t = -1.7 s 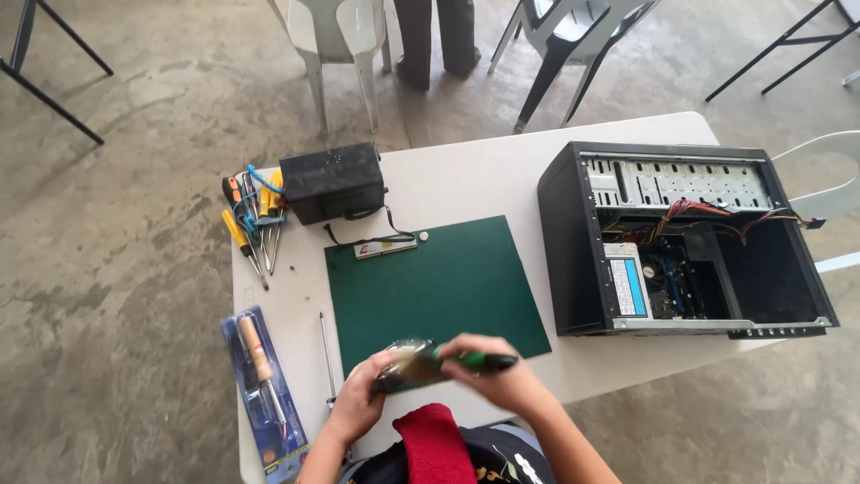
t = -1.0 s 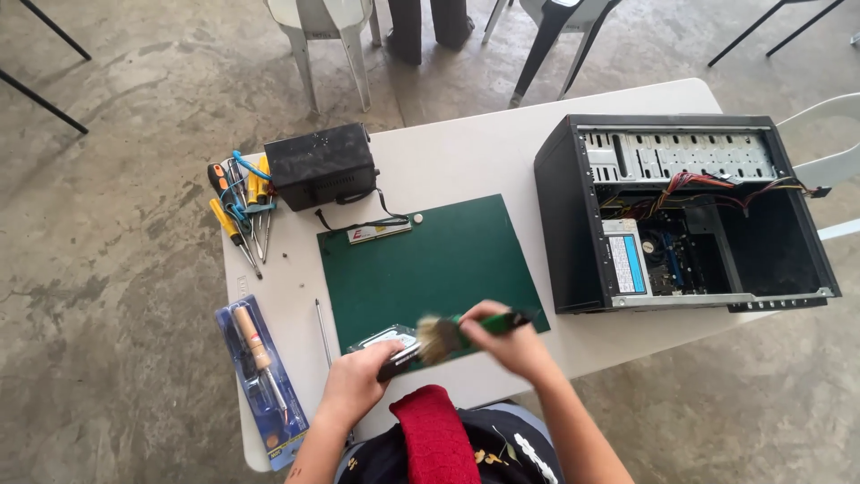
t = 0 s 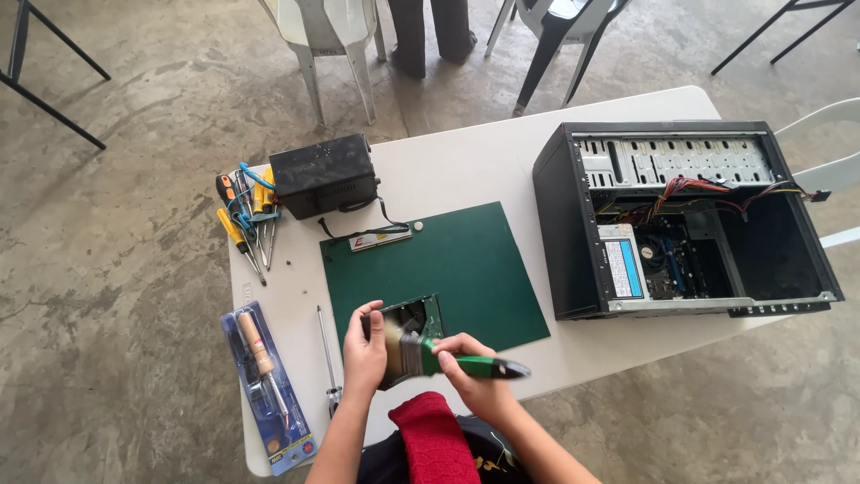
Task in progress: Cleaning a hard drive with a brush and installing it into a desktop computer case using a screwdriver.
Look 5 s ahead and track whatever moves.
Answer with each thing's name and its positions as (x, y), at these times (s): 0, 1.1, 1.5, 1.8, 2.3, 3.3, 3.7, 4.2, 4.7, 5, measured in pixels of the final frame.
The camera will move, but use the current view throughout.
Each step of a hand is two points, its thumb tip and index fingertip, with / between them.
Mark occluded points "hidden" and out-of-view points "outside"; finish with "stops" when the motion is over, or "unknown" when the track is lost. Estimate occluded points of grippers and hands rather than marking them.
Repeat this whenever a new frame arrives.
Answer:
3.5-inch hard drive: (407, 332) (391, 342) (437, 320) (449, 325) (439, 346) (436, 343) (428, 344) (449, 330) (423, 336) (419, 336)
green-handled paintbrush: (454, 362) (448, 381) (500, 366) (510, 345) (497, 342) (493, 321) (486, 316) (484, 333) (480, 326) (476, 309)
left hand: (378, 314)/(382, 308) (375, 326)/(383, 323) (419, 314)/(423, 308) (421, 320)/(425, 314) (429, 325)/(426, 322) (419, 313)/(417, 313) (403, 319)/(406, 321) (438, 304)/(432, 301) (409, 307)/(414, 302) (398, 309)/(406, 306)
right hand: (442, 354)/(437, 356) (399, 365)/(397, 346) (449, 347)/(444, 327) (462, 344)/(455, 330) (460, 342)/(454, 328) (458, 324)/(452, 307) (465, 320)/(459, 304) (461, 334)/(453, 319) (452, 331)/(444, 315) (451, 320)/(443, 305)

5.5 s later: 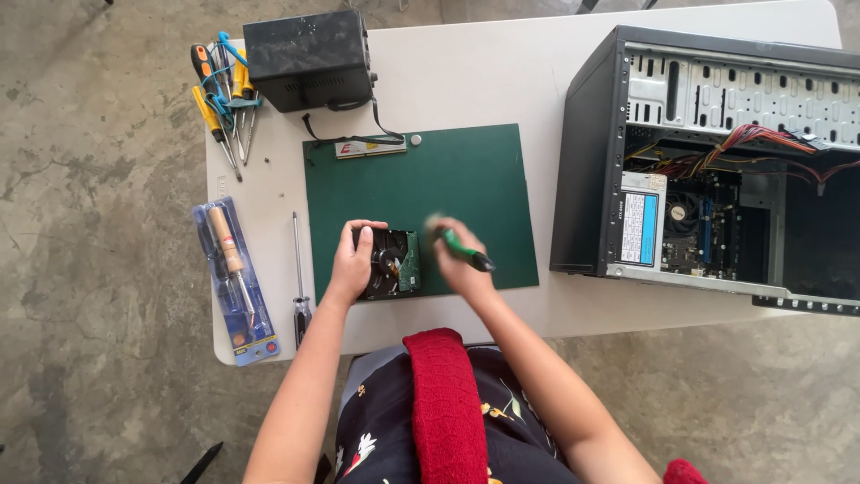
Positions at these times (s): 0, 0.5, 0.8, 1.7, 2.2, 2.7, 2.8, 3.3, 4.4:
green-handled paintbrush: (458, 245) (447, 285) (447, 271) (521, 279) (506, 276) (501, 282) (498, 272) (497, 278) (472, 279)
left hand: (368, 227)/(375, 226) (366, 226)/(376, 228) (364, 229)/(374, 230) (388, 264)/(374, 232) (396, 285)/(393, 255) (397, 280)/(413, 253) (397, 280)/(411, 252) (392, 291)/(403, 259) (387, 268)/(375, 247)
right hand: (429, 250)/(421, 236) (405, 283)/(397, 262) (414, 274)/(409, 252) (490, 270)/(490, 254) (470, 270)/(465, 251) (459, 280)/(439, 267) (470, 274)/(448, 262) (456, 280)/(436, 269) (462, 276)/(438, 250)

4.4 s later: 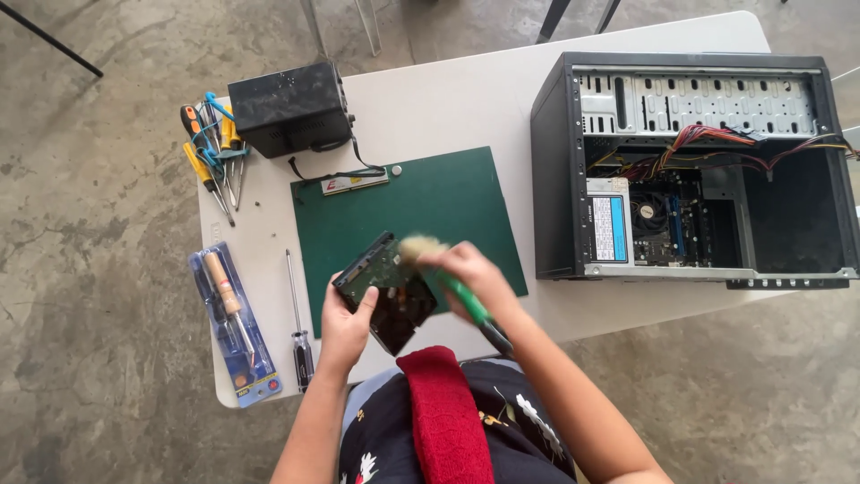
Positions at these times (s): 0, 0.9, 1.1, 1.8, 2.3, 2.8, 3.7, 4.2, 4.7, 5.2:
3.5-inch hard drive: (386, 293) (387, 298) (374, 299) (395, 316) (391, 315) (392, 317) (372, 283) (388, 269) (414, 265) (435, 284)
green-handled paintbrush: (457, 290) (445, 290) (441, 318) (439, 328) (460, 274) (469, 316) (536, 264) (512, 275) (478, 282) (482, 277)
left hand: (375, 290)/(363, 271) (375, 289)/(363, 279) (362, 285)/(355, 277) (352, 288)/(361, 282) (349, 293)/(363, 300) (347, 289)/(362, 303) (305, 263)/(348, 262) (330, 278)/(371, 265) (360, 278)/(379, 258) (413, 285)/(400, 238)
right hand: (447, 289)/(422, 266) (440, 301)/(419, 282) (421, 317)/(402, 293) (423, 323)/(395, 308) (449, 282)/(432, 257) (437, 312)/(419, 287) (484, 268)/(475, 245) (475, 262)/(473, 239) (449, 279)/(457, 262) (469, 282)/(468, 261)

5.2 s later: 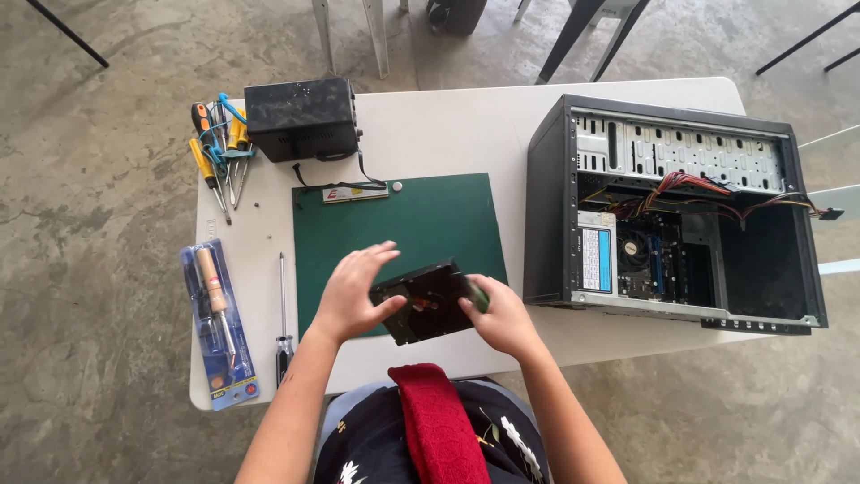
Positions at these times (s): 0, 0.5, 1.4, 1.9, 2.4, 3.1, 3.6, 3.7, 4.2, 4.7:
3.5-inch hard drive: (426, 302) (386, 294) (345, 290) (346, 280) (371, 334) (362, 338) (347, 351) (347, 361) (326, 425) (279, 357)
green-handled paintbrush: (477, 294) (510, 279) (444, 347) (437, 338) (465, 313) (450, 276) stops
left hand: (406, 300)/(397, 254) (339, 263)/(377, 272) (326, 299)/(360, 288) (356, 278)/(368, 276) (368, 325)/(382, 342) (347, 330)/(373, 337) (334, 311)/(350, 328) (337, 315)/(347, 332) (303, 382)/(333, 395) (234, 326)/(254, 335)
right hand: (459, 303)/(460, 283) (483, 261)/(471, 230) (401, 327)/(396, 299) (398, 319)/(392, 295) (444, 312)/(467, 319) unknown

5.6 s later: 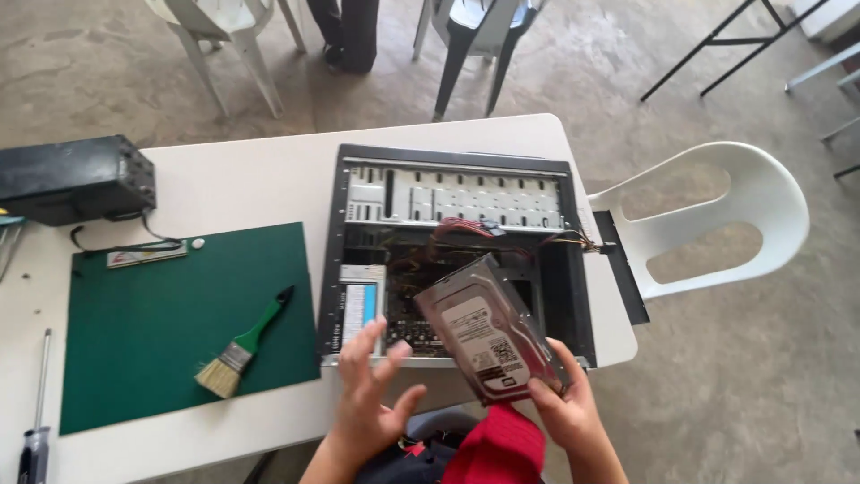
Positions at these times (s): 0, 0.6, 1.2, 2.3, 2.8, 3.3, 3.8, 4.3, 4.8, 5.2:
3.5-inch hard drive: (489, 331) (554, 343) (547, 342) (515, 331) (560, 327) (587, 325) (579, 328) (581, 327) (581, 318) (570, 334)
multicolored power cable bundle with black connectors: (544, 243) (544, 243) (544, 243) (544, 243) (544, 243) (547, 245) (462, 247) (335, 256) stops
left hand: (419, 387)/(408, 352) (547, 359)/(542, 327) (555, 357)/(556, 337) (511, 297)/(533, 303) (556, 305)/(527, 276) (561, 278)/(535, 250) (439, 252)/(440, 256) (321, 246)/(292, 242) unknown
right hand: (530, 385)/(539, 344) (610, 351)/(614, 315) (581, 342)/(588, 310) (534, 365)/(505, 350) (585, 379)/(586, 333) (621, 362)/(617, 338) (626, 359)/(613, 334) (630, 355)/(616, 331) (628, 352)/(614, 328) (622, 366)/(609, 337)

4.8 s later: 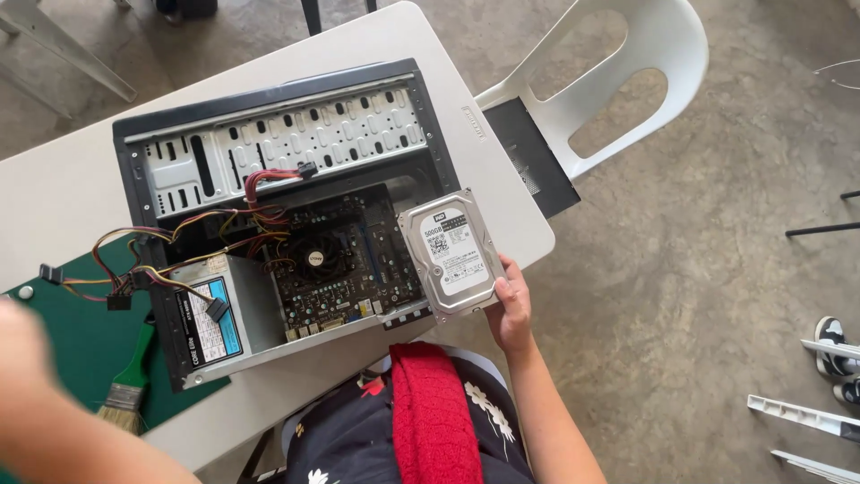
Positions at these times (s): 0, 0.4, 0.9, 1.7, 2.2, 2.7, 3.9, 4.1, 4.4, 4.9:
3.5-inch hard drive: (451, 253) (448, 271) (444, 275) (443, 276) (444, 273) (446, 269) (394, 192) (396, 194) (395, 186) (397, 170)
thin internal case wires: hidden hidden hidden (344, 244) (314, 217) (348, 247) (359, 246) stops
right hand: (501, 278)/(490, 254) (503, 292)/(491, 263) (501, 296)/(486, 264) (501, 295)/(484, 265) (501, 293)/(485, 263) (502, 291)/(487, 262) (393, 216)/(407, 189) (395, 215)/(409, 189) (391, 203)/(408, 181) (382, 167)/(397, 152)

